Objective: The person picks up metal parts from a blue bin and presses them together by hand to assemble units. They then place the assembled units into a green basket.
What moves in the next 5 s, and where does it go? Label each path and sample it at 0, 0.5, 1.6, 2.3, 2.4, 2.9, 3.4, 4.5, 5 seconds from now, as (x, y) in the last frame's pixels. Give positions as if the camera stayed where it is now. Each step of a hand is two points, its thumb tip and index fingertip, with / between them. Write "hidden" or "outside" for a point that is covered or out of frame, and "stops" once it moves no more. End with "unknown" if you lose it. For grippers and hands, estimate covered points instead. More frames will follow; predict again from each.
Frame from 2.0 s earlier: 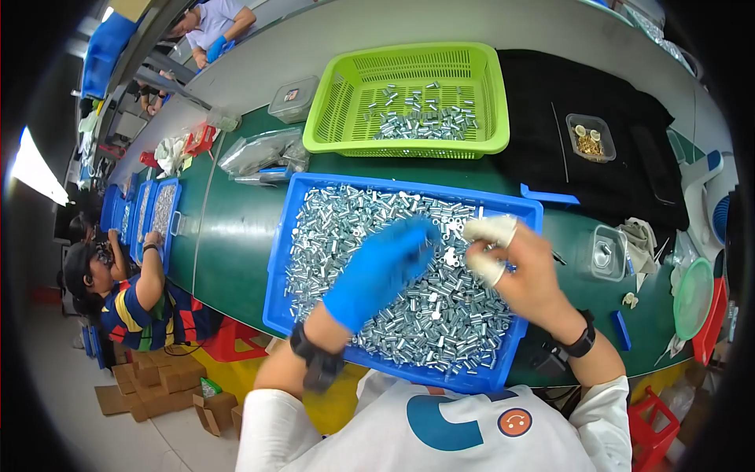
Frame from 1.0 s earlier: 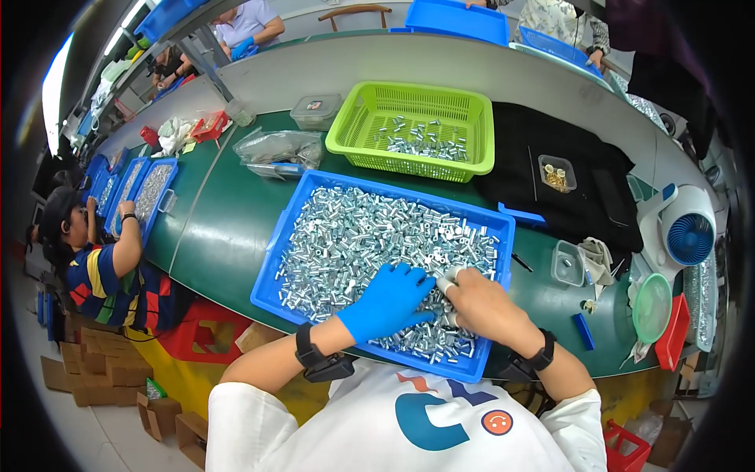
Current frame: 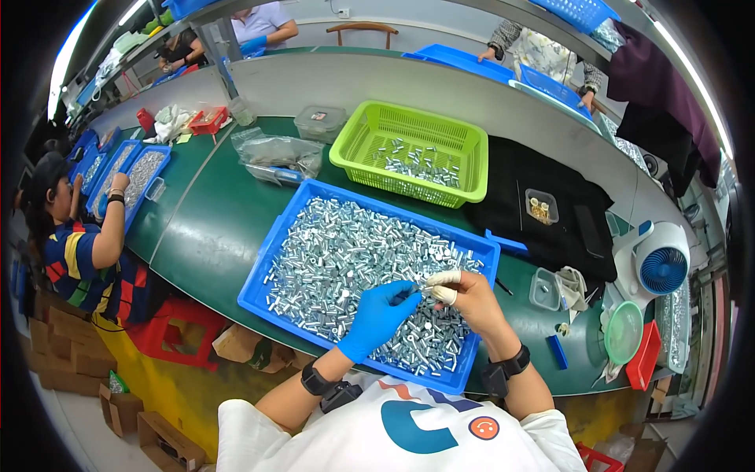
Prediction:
bunch of small silver metal sleeves: (421, 289) (418, 307) (403, 295) (399, 305) (400, 305) (394, 307) (393, 294) (395, 289) (368, 289)
left hand: (420, 302)/(415, 290) (414, 315)/(417, 295) (402, 306)/(406, 290) (399, 314)/(405, 293) (398, 315)/(405, 294) (397, 315)/(404, 296) (394, 301)/(399, 287) (398, 294)/(404, 283) (368, 290)/(376, 283)
right hand: (434, 291)/(427, 283) (426, 301)/(420, 294) (422, 293)/(408, 290) (415, 302)/(407, 298) (413, 304)/(407, 299) (426, 295)/(425, 282) (429, 296)/(422, 291) (420, 309)/(417, 300) (417, 320)/(413, 317)

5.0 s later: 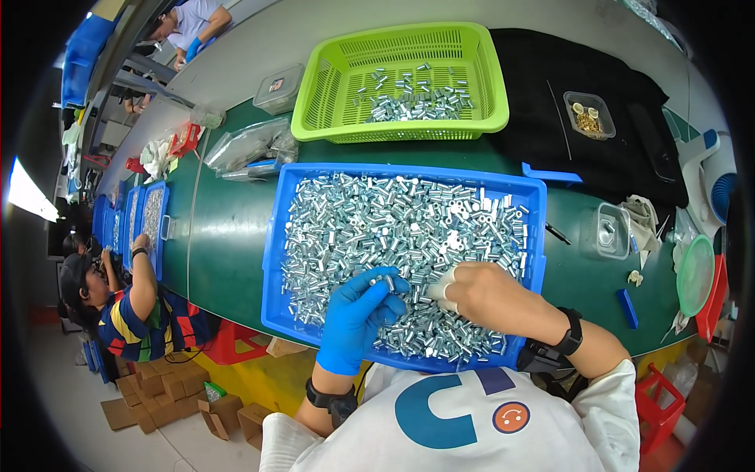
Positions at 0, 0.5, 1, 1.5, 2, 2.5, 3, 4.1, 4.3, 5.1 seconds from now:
bunch of small silver metal sleeves: (383, 281) (416, 294) (421, 297) (422, 198) (410, 109) hidden hidden hidden hidden hidden
left hand: (383, 284)/(392, 269) (416, 301)/(421, 282) (418, 306)/(424, 288) (411, 185)/(422, 183) (414, 122)/(415, 106) (414, 290)/(419, 274) (415, 290)/(419, 277) (431, 300)/(436, 275) (427, 297)/(432, 279) (433, 301)/(438, 280)
right hand: (452, 301)/(447, 298) (436, 300)/(431, 286) (433, 308)/(438, 290) (457, 247)/(452, 214) (459, 293)/(450, 280) (455, 293)/(449, 286) (451, 287)/(448, 280) (441, 295)/(421, 276) (440, 295)/(421, 271) (442, 294)/(436, 266)

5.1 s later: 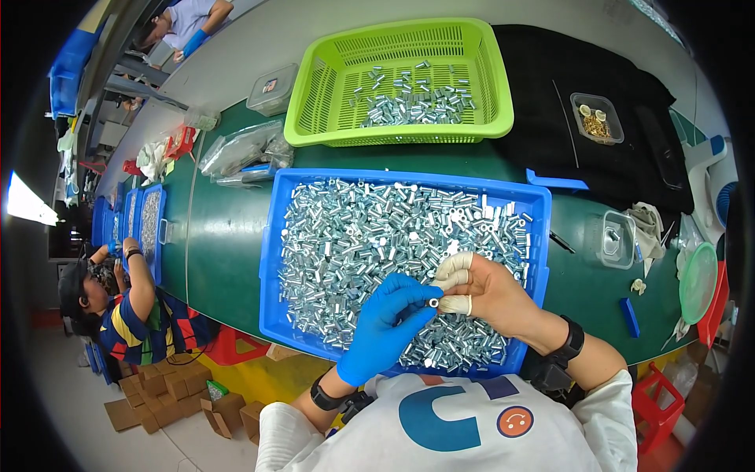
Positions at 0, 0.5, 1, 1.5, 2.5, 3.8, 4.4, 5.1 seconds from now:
bunch of small silver metal sleeves: (431, 303) (405, 308) (407, 309) (409, 309) (401, 329) (427, 329) (386, 340) (395, 328)
left hand: (432, 312)/(437, 291) (417, 311)/(421, 297) (402, 322)/(409, 302) (411, 317)/(415, 302) (416, 316)/(416, 305) (420, 337)/(419, 318) (389, 316)/(405, 315) (394, 322)/(411, 296)
right hand: (441, 306)/(435, 277) (440, 304)/(435, 280) (445, 331)/(439, 317) (445, 317)/(440, 305) (431, 331)/(425, 318) (435, 339)/(436, 320) (437, 339)/(423, 319) (447, 331)/(441, 314)

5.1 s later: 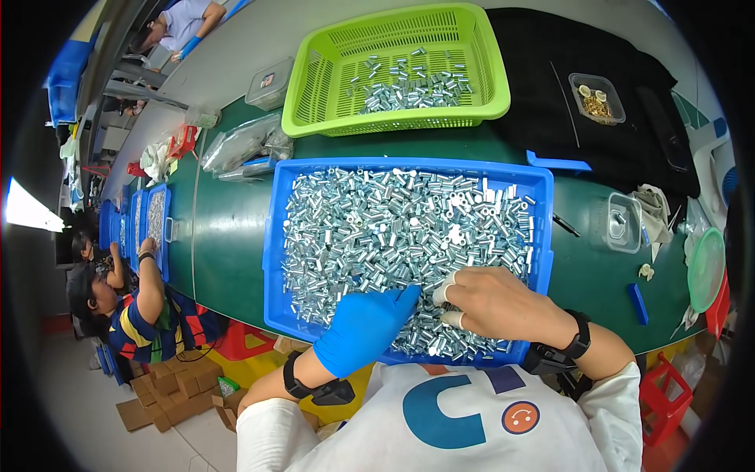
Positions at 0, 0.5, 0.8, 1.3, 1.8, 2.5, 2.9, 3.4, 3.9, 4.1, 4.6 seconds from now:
bunch of small silver metal sleeves: (398, 316) (404, 308) (407, 304) (421, 296) (418, 307) (380, 297) (397, 298) (419, 300) (411, 317) stops
left hand: (398, 310)/(414, 283) (407, 307)/(416, 293) (420, 303)/(420, 291) (427, 302)/(421, 280) (431, 317)/(423, 288) (410, 292)/(418, 273) (393, 292)/(402, 270) (418, 307)/(421, 288) (434, 320)/(420, 296) (435, 322)/(421, 297) (405, 290)/(420, 292)
right hand: (451, 318)/(444, 301) (452, 307)/(449, 293) (447, 295)/(436, 277) (445, 298)/(435, 283) (441, 304)/(432, 289) (438, 307)/(422, 291) (454, 309)/(441, 300) (438, 301)/(430, 284) (440, 312)/(429, 296) (441, 312)/(428, 298) (442, 304)/(429, 283)

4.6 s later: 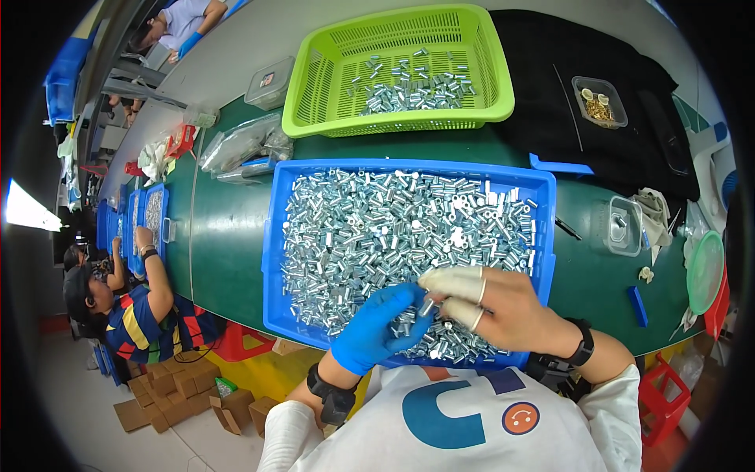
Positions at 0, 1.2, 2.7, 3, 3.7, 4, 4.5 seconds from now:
bunch of small silver metal sleeves: (410, 319) hidden (414, 340) (414, 333) hidden hidden hidden
left hand: (407, 293)/(422, 295) (431, 305)/(431, 288) (426, 320)/(435, 318) (439, 328)/(434, 303) (377, 296)/(384, 284) stops
right hand: (445, 308)/(432, 287) (462, 301)/(447, 287) (435, 328)/(421, 307) (434, 329)/(421, 303) (408, 281)/(400, 268) (413, 287)/(412, 277) (412, 286)/(404, 280)

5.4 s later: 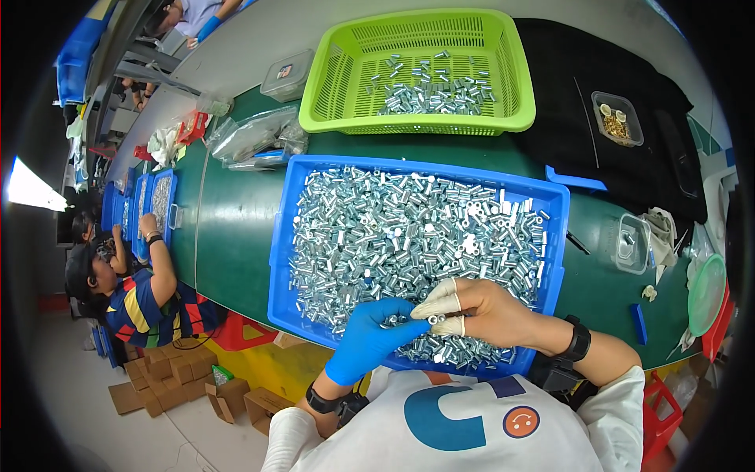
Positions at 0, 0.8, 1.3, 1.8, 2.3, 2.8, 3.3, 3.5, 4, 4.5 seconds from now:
bunch of small silver metal sleeves: (415, 320) (419, 326) (420, 301) (429, 303) (434, 284) (435, 306) (445, 307) (444, 310) (442, 303) (385, 91)
left hand: (423, 325)/(420, 315) (440, 326)/(431, 281) (435, 282)/(440, 289) (444, 272)/(456, 269) (449, 281)/(449, 260) (444, 311)/(444, 293) (442, 315)/(444, 295) (440, 317)/(444, 296) (438, 312)/(442, 290) (407, 94)/(395, 87)
right hand: (436, 332)/(412, 314) (449, 316)/(431, 298) (505, 242)/(493, 234) (496, 240)/(493, 239) (466, 284)/(456, 270) (459, 312)/(449, 292) (457, 317)/(444, 287) (456, 319)/(442, 283) (461, 311)/(445, 275) (478, 278)/(466, 265)

